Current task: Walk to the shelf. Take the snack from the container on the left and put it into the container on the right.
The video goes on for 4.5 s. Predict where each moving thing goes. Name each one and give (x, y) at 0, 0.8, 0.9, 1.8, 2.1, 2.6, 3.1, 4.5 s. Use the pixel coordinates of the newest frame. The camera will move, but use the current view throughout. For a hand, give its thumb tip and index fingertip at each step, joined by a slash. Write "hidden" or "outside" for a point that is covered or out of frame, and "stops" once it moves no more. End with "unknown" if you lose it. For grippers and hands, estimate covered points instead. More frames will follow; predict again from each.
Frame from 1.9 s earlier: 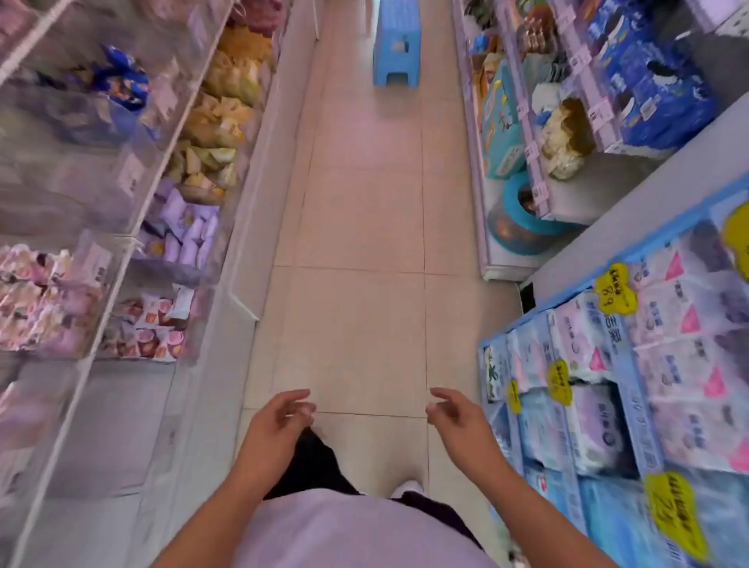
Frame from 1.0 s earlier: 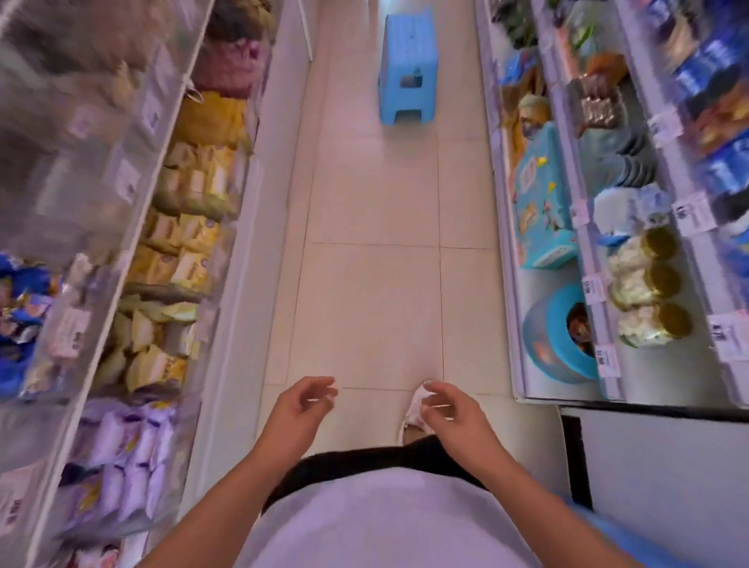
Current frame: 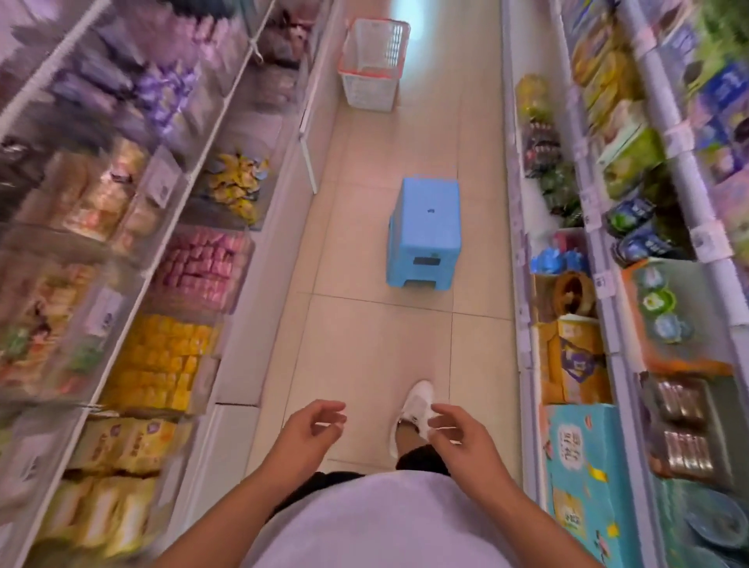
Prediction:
left hand: (339, 429)/(345, 413) (312, 134)/(316, 126) (313, 120)/(317, 113) (259, 116)/(252, 120) (265, 145)/(253, 150) (258, 175)/(249, 181) (255, 186)/(241, 182) (252, 187)/(241, 190)
right hand: (434, 434)/(427, 410) (381, 142)/(379, 130) (378, 128)/(375, 117) (288, 62)/(280, 71) (280, 104)/(268, 115) (260, 159)/(251, 163) (261, 164)/(247, 165) (260, 170)/(252, 173)

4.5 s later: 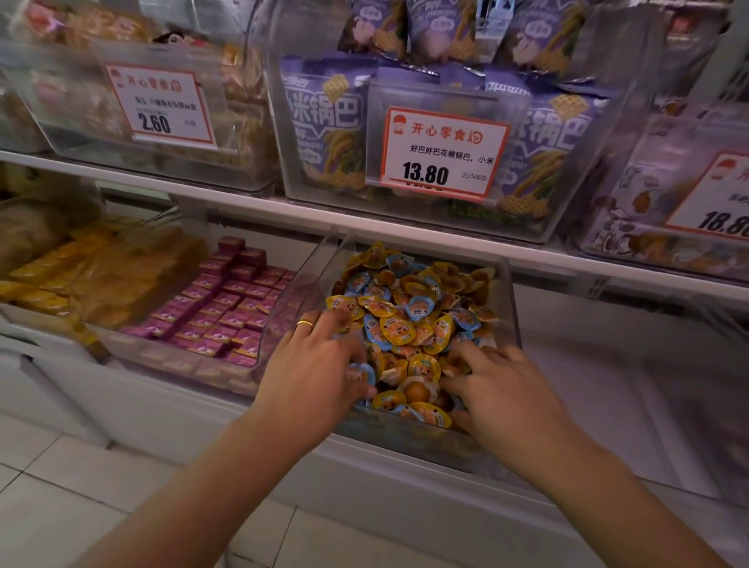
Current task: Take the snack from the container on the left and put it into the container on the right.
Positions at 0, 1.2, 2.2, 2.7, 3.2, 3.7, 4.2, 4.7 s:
bunch of blue-lidded snack cups: hidden (585, 354) (563, 363) (551, 367) (551, 367) (551, 367) (551, 367) hidden
bunch of blue-lidded snack cups: hidden hidden (375, 338) (374, 335) (373, 333) (483, 360) (562, 406) (583, 398)
left hand: (378, 385)/(365, 358) (510, 370)/(500, 330) (368, 310)/(369, 317) (399, 334)/(371, 318) (385, 318)/(370, 317) (526, 352)/(510, 304) (449, 349)/(445, 325) (389, 367)/(396, 334)
right hand: (446, 409)/(440, 391) (570, 340)/(561, 352) (482, 397)/(474, 376) (412, 318)/(411, 286) (437, 300)/(432, 285) (495, 321)/(459, 319) (583, 363)/(569, 355) (452, 351)/(432, 316)

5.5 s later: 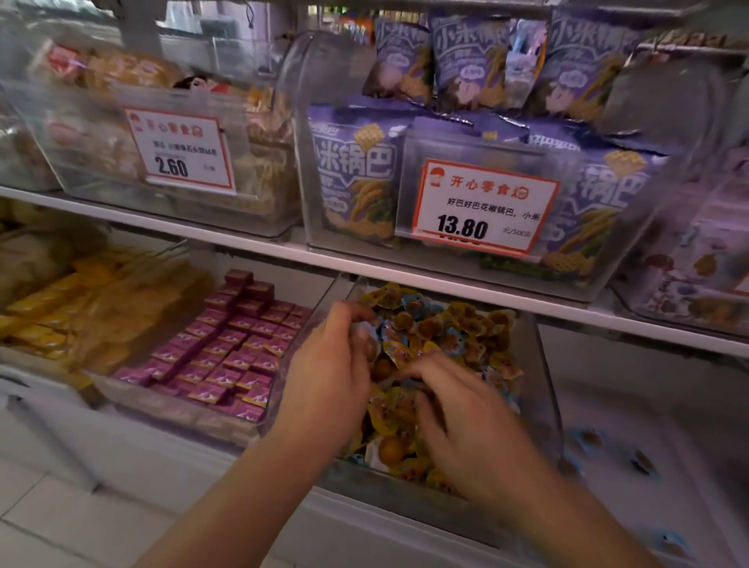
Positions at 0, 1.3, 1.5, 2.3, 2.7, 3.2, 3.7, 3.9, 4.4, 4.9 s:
bunch of blue-lidded snack cups: (365, 340) (375, 342) (365, 345) (455, 368) (536, 399) (592, 478) stops
bunch of blue-lidded snack cups: hidden hidden hidden hidden hidden hidden (406, 335) (408, 336) (427, 345) (450, 356)
left hand: (361, 334)/(373, 326) (366, 336)/(384, 320) (354, 331)/(376, 316) (364, 368)/(380, 339) (543, 414)/(532, 378) (439, 373)/(423, 350) (390, 355)/(402, 336) (410, 355)/(410, 313) (406, 348)/(419, 322) (432, 342)/(440, 321)
right hand: (414, 393)/(391, 377) (441, 384)/(420, 358) (418, 363)/(403, 328) (446, 364)/(453, 395) (519, 366)/(489, 361) (644, 404)/(629, 409) (438, 352)/(430, 319) (434, 341)/(433, 318) (474, 353)/(461, 337) (468, 337)/(453, 331)

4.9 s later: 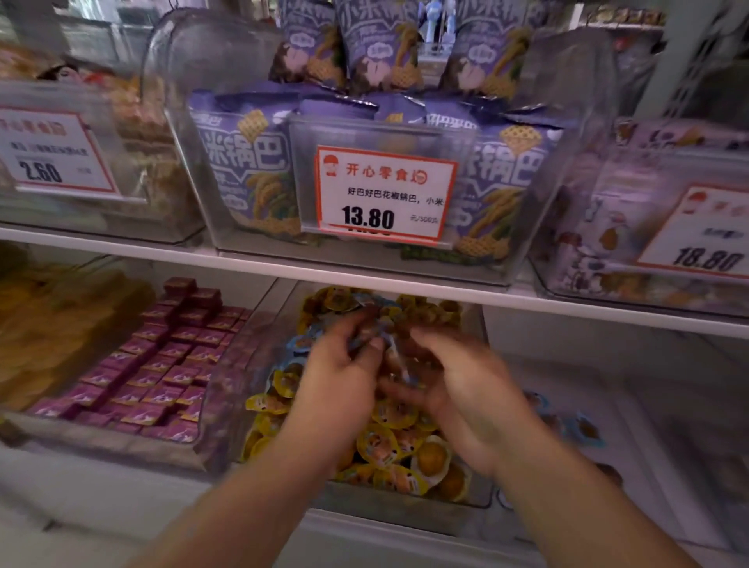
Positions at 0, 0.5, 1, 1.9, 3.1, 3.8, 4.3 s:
bunch of blue-lidded snack cups: (392, 351) (542, 373) hidden hidden hidden hidden hidden
bunch of blue-lidded snack cups: hidden hidden hidden (327, 360) hidden (493, 387) (572, 382)
left hand: (374, 338)/(381, 316) (428, 381)/(443, 340) (321, 376)/(322, 366) (223, 345)/(217, 315) (394, 402)/(413, 351) (432, 379)/(430, 331) (512, 386)/(508, 325)
right hand: (407, 330)/(392, 326) (533, 365)/(526, 341) (523, 376)/(496, 365) (315, 368)/(303, 336) (395, 358)/(386, 360) (501, 367)/(477, 364) (551, 375)/(545, 364)

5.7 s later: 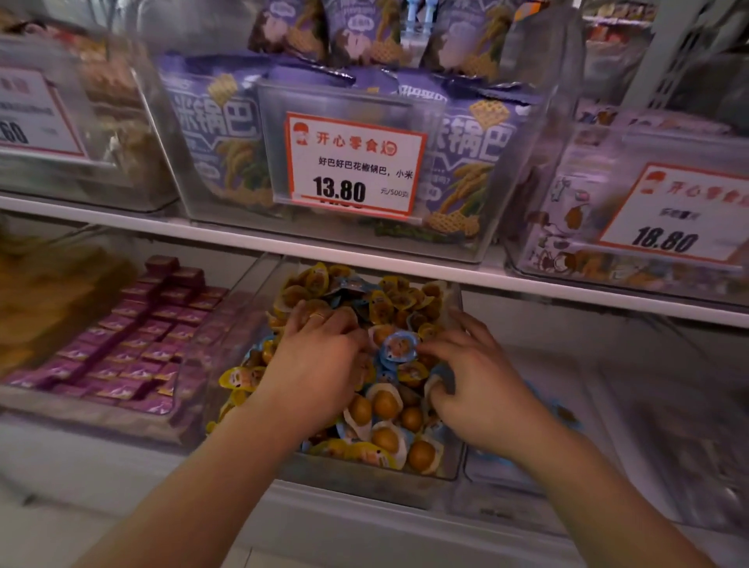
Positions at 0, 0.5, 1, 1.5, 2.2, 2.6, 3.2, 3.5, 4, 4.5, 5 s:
bunch of blue-lidded snack cups: (399, 348) (407, 345) (399, 364) hidden hidden (375, 355) (427, 367) (529, 351) hidden hidden hidden
left hand: (366, 356)/(373, 342) (407, 383)/(412, 345) (401, 381)/(415, 333) (398, 356)/(396, 338) (388, 317)/(393, 329) (368, 322)/(385, 346) (411, 325)/(419, 278) (486, 364)/(480, 299) (233, 378)/(260, 354) (239, 410)/(256, 387) (289, 407)/(279, 404)
right hand: (434, 380)/(411, 336) (452, 367)/(431, 338) (452, 367)/(431, 341) (452, 363)/(430, 346) (456, 357)/(441, 337) (367, 334)/(368, 329) (418, 313)/(383, 306) (505, 340)/(504, 334) (478, 354)/(457, 345) (260, 428)/(244, 388) (337, 394)/(325, 380)

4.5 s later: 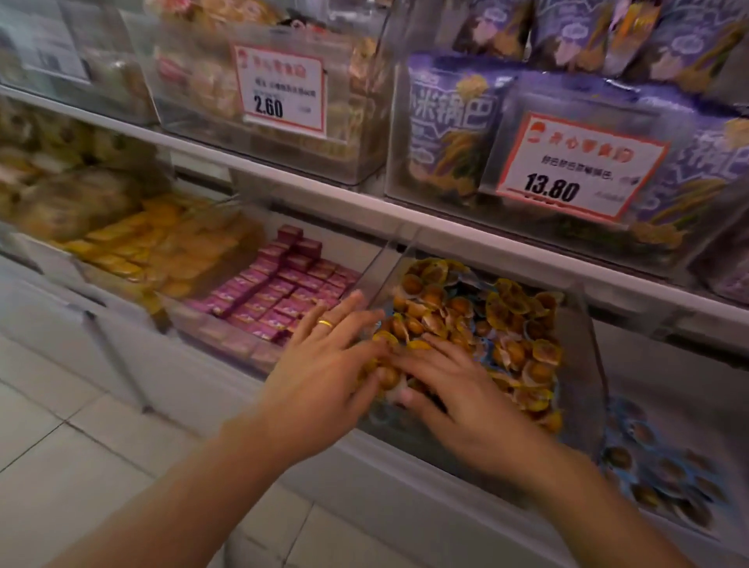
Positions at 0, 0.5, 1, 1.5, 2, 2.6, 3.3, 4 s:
bunch of blue-lidded snack cups: hidden (427, 381) (431, 404) (441, 404) (481, 353) (668, 375) (666, 443) (666, 443)
left hand: (383, 369)/(392, 354) (420, 378)/(404, 374) (406, 372)/(399, 370) (419, 388)/(410, 382) (457, 337)/(447, 347) (505, 353)/(520, 347) (470, 452)/(453, 407) (448, 382)/(451, 367)
right hand: (397, 390)/(381, 353) (462, 377)/(448, 362) (411, 436)/(412, 387) (426, 424)/(416, 396) (487, 344)/(479, 327) (640, 375)/(645, 340) (494, 431)/(467, 390) (456, 417)/(454, 391)

